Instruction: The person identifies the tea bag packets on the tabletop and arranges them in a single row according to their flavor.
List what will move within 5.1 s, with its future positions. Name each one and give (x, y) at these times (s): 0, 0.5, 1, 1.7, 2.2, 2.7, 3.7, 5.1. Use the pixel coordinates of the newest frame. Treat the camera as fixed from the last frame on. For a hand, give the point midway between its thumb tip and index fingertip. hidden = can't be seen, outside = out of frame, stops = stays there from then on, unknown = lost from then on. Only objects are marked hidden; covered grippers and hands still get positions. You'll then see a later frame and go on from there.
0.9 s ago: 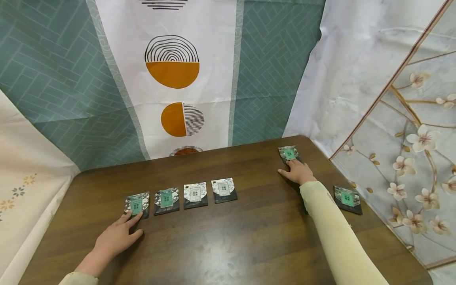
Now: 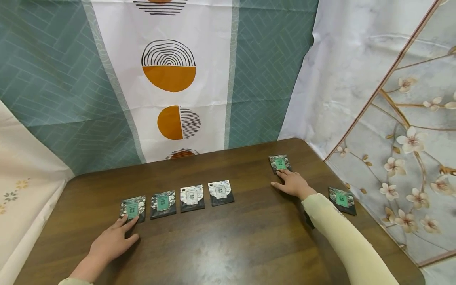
green and black tea bag packet: (280, 164) (275, 168) (266, 174) (255, 181) (250, 185) stops
right hand: (273, 178) (268, 185) (261, 190) (250, 200) (243, 204) (243, 205) (273, 197) (328, 207)

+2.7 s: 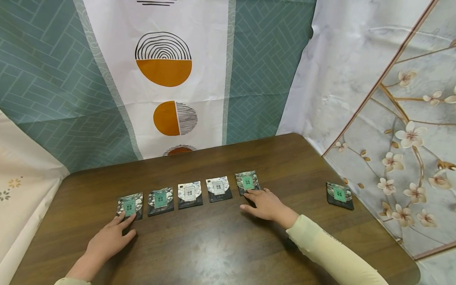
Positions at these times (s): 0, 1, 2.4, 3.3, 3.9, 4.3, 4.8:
green and black tea bag packet: (340, 196) (340, 196) (338, 193) (320, 188) (307, 183) (295, 180) (284, 178)
right hand: (241, 202) (272, 193) (326, 202) (312, 201) (300, 197) (289, 195) (278, 193)

